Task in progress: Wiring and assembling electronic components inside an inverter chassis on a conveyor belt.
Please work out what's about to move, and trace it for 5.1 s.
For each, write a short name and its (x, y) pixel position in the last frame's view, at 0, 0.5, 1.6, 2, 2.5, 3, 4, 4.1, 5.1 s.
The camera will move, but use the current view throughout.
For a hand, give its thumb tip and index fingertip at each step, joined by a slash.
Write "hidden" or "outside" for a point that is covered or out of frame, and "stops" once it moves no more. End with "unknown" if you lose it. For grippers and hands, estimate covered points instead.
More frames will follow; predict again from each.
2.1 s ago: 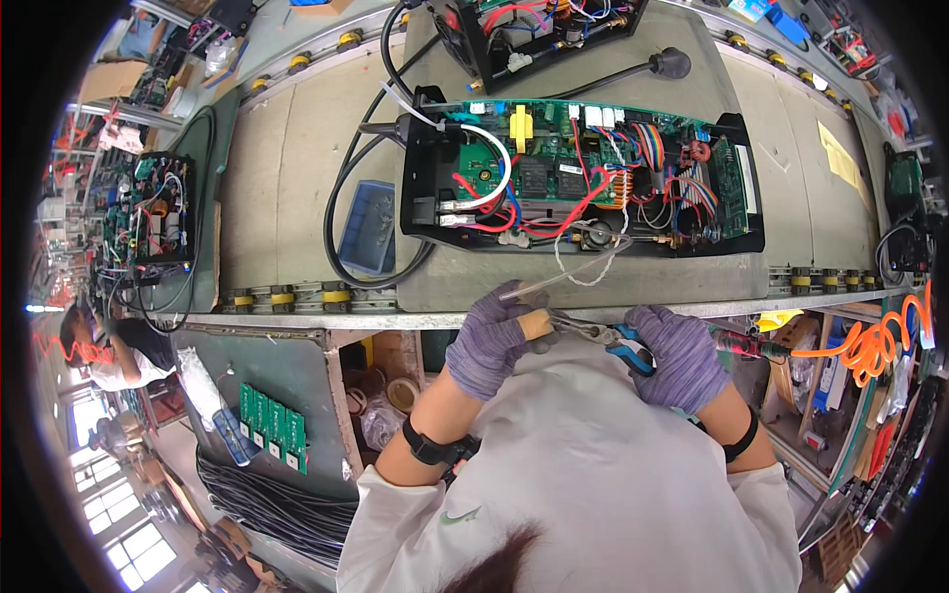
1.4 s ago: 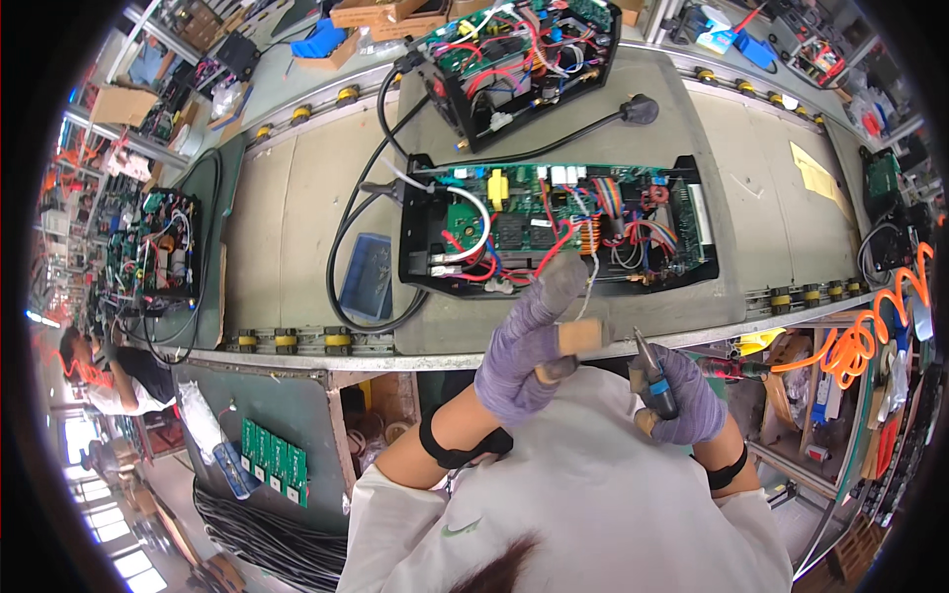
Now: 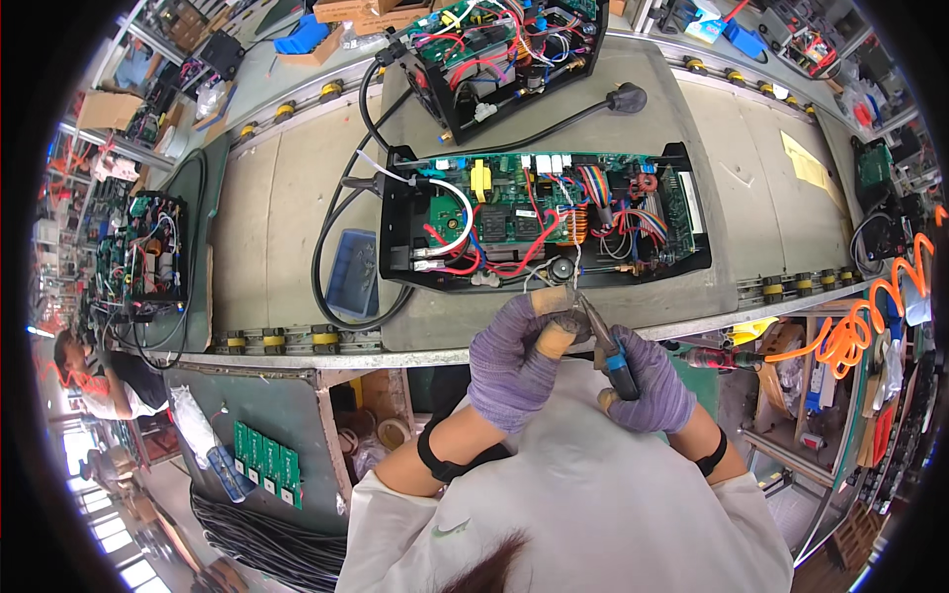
blue-handled needle-nose pliers: (609, 350) (600, 351) (749, 242) (736, 253) (733, 255) (724, 263) (718, 259) (719, 260) (713, 272)
thin white sleeved wire: (571, 282) (569, 282) (528, 283) stops
left hand: (571, 328)/(564, 293) (556, 318)/(550, 292) (635, 259)/(646, 243) (647, 257)/(651, 237) (649, 262)/(658, 244) (652, 258)/(660, 243) (654, 255)/(660, 236) (655, 256)/(662, 237) (658, 263)/(668, 237)
right hand: (602, 395)/(600, 344) (604, 393)/(604, 347) (697, 279)/(728, 232) (674, 280)/(706, 241) (675, 280)/(703, 240) (668, 277)/(701, 243) (664, 271)/(696, 249) (664, 271)/(696, 248) (666, 268)/(697, 239)

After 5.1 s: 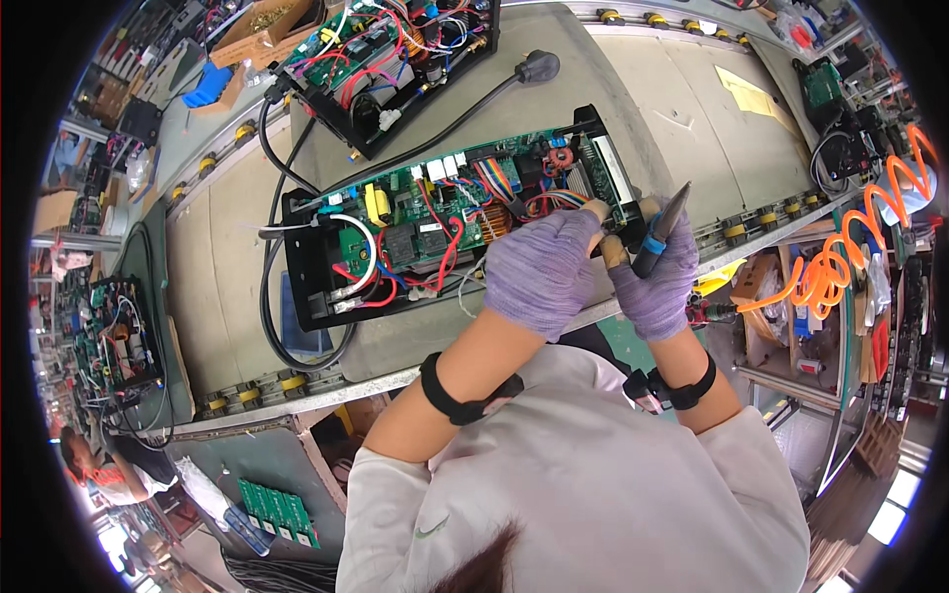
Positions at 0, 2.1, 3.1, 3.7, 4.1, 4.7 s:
blue-handled needle-nose pliers: (658, 234) (629, 82) (676, 226) (615, 189) (576, 166) (563, 164)
open black inverter chassis: (457, 222) (497, 186) (552, 189) stops
thin white sleeved wire: (463, 291) (463, 291) (463, 291) (580, 198) (535, 165) (528, 161)
left hand: (592, 239)/(597, 210) (379, 276)/(364, 232) (571, 95)/(568, 111) (584, 115)/(575, 115) (565, 104)/(561, 103) (568, 101)/(560, 102)
right hand: (605, 241)/(634, 203) (600, 113)/(605, 69) (640, 255)/(659, 217) (586, 227)/(603, 189) (560, 206)/(582, 174) (544, 201)/(570, 167)

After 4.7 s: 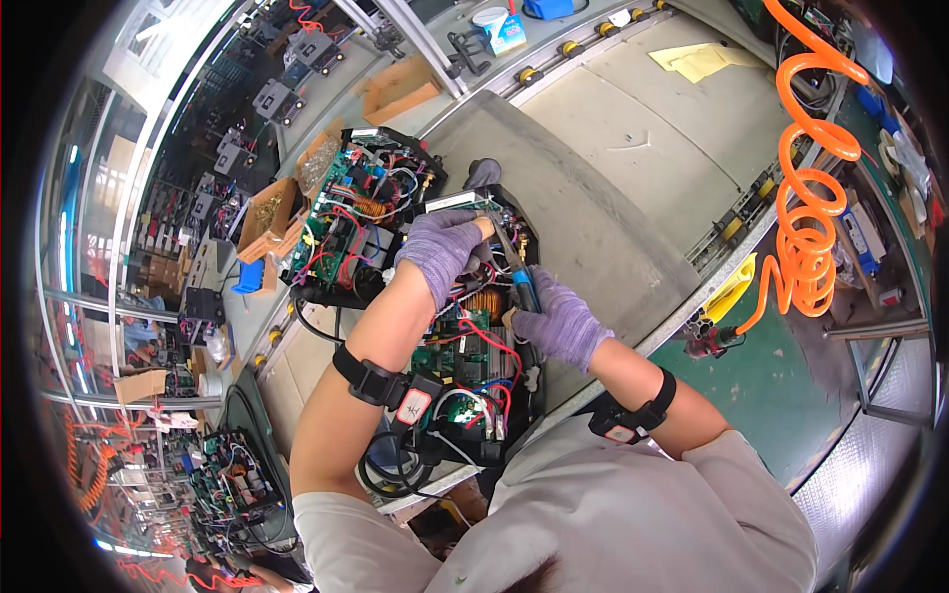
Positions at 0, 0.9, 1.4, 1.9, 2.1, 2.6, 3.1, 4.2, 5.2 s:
left hand: (490, 223)/(490, 221) (493, 231)/(494, 221) (494, 232)/(491, 225) (480, 221)/(469, 178) (480, 219)/(475, 179) (482, 217)/(476, 176) (482, 214)/(470, 176) (480, 216)/(469, 176) (513, 225)/(502, 226)
right hand: (508, 316)/(534, 266) (507, 316)/(520, 276) (501, 314)/(510, 283) (504, 315)/(505, 284) (496, 313)/(497, 280) (499, 315)/(505, 273) (506, 310)/(503, 278) (510, 305)/(508, 277) (523, 331)/(520, 312)

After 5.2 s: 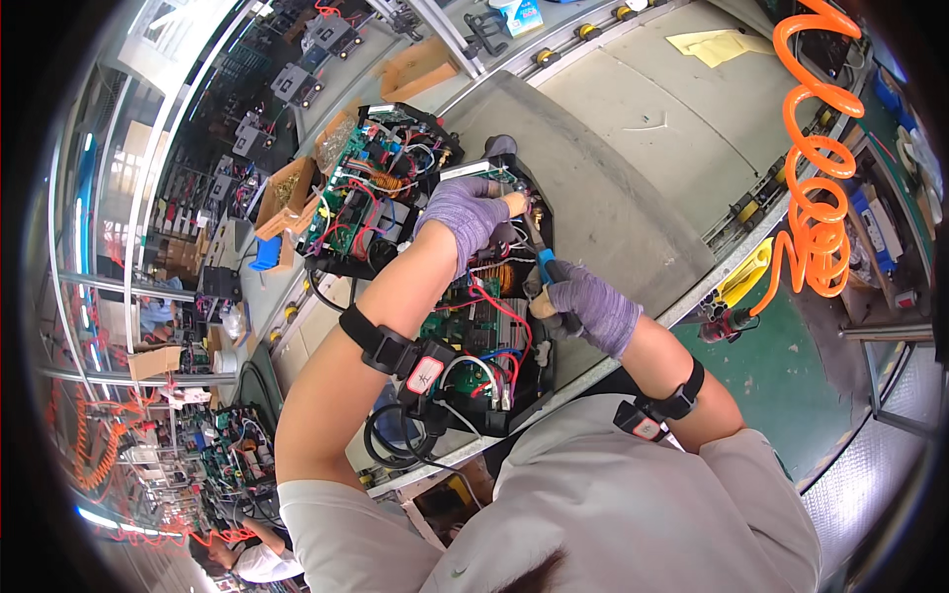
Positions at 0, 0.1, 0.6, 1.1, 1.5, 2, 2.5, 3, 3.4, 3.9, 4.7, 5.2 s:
blue-handled needle-nose pliers: (543, 252) (556, 249) (534, 238) (527, 242) (526, 243) (527, 242) (529, 238) (522, 238) (536, 230) (530, 238) stops
thin white sleeved wire: (526, 246) (531, 242) (509, 244) (495, 249) (493, 249) (490, 251) (486, 245) (484, 250) (500, 249) (485, 247) stops
left hand: (525, 197)/(515, 199) (520, 203)/(511, 201) (504, 195)/(502, 196) (504, 190)/(502, 195) (504, 190)/(502, 195) (503, 195)/(502, 194) (477, 181)/(461, 145) (487, 187)/(473, 150) stops
right hand: (533, 302)/(531, 284) (538, 289)/(542, 268) (519, 283)/(532, 247) (515, 284)/(526, 250) (514, 284)/(520, 255) (515, 285)/(513, 263) (518, 284)/(516, 259) (512, 283)/(514, 257) (533, 283)/(530, 262) (521, 288)/(518, 259) (517, 287)/(509, 256) (516, 280)/(514, 253)

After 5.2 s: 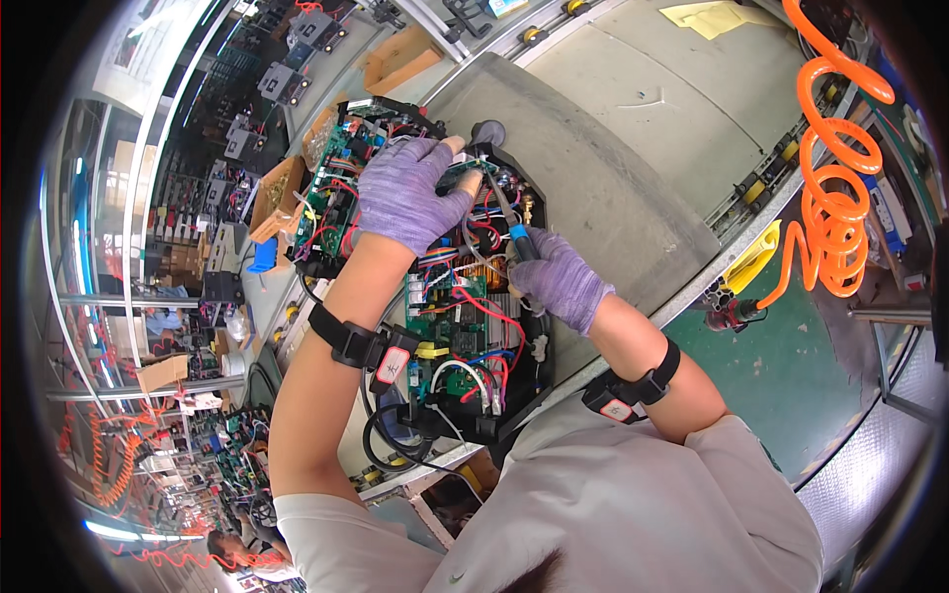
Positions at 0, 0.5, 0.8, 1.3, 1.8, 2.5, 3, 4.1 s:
right hand: (508, 274)/(506, 246) (513, 281)/(511, 254) (509, 278)/(513, 254) (505, 285)/(492, 254) (488, 275)/(480, 255) (513, 275)/(505, 253) (498, 271)/(495, 256) (513, 271)/(507, 241)

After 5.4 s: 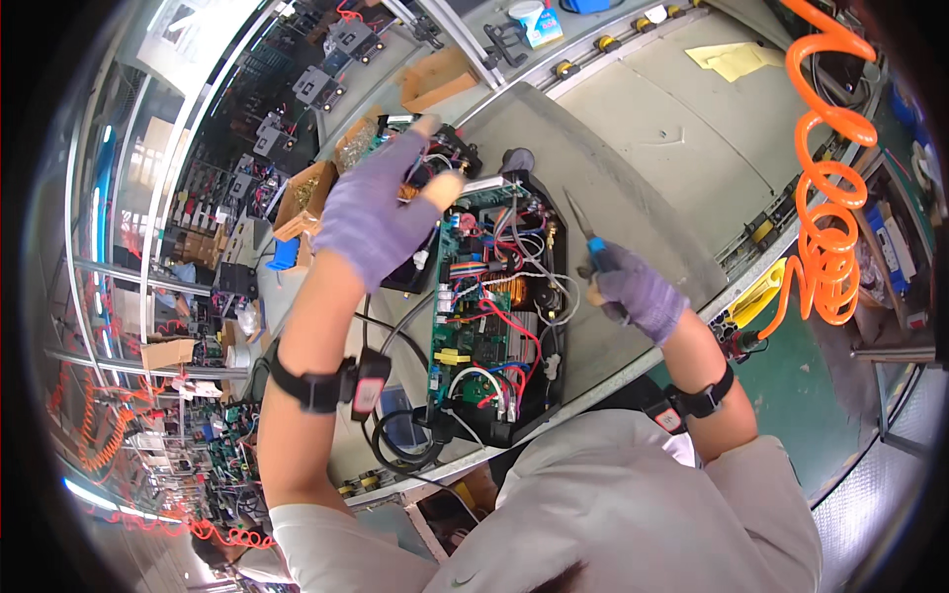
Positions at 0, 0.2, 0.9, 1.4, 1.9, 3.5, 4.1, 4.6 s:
blue-handled needle-nose pliers: (596, 246) (635, 240) (645, 256) (654, 247) stops
open black inverter chassis: (497, 308) (497, 308) (497, 308) (499, 303) (550, 231) (499, 160) stops
open black inverter chassis: (403, 200) (403, 200) (403, 200) (403, 200) (407, 195) (349, 338) (359, 331) (362, 327)
thick black power cable: (371, 322) (371, 322) (371, 322) (371, 322) (371, 322) (439, 423) (590, 288) (506, 350)
left hand: (455, 185)/(428, 127) (358, 331)/(304, 255) (423, 417)/(417, 389) (345, 308)/(342, 297) (344, 212)/(374, 218) (332, 351)/(353, 336) (360, 373)/(367, 358) (436, 392)/(364, 416)
right hand: (590, 286)/(585, 266) (631, 275)/(653, 230) (648, 293)/(667, 239) (558, 413)/(553, 374) (597, 335)/(615, 300) (515, 334)/(478, 331) (663, 150)/(659, 143) (491, 159)/(492, 132)

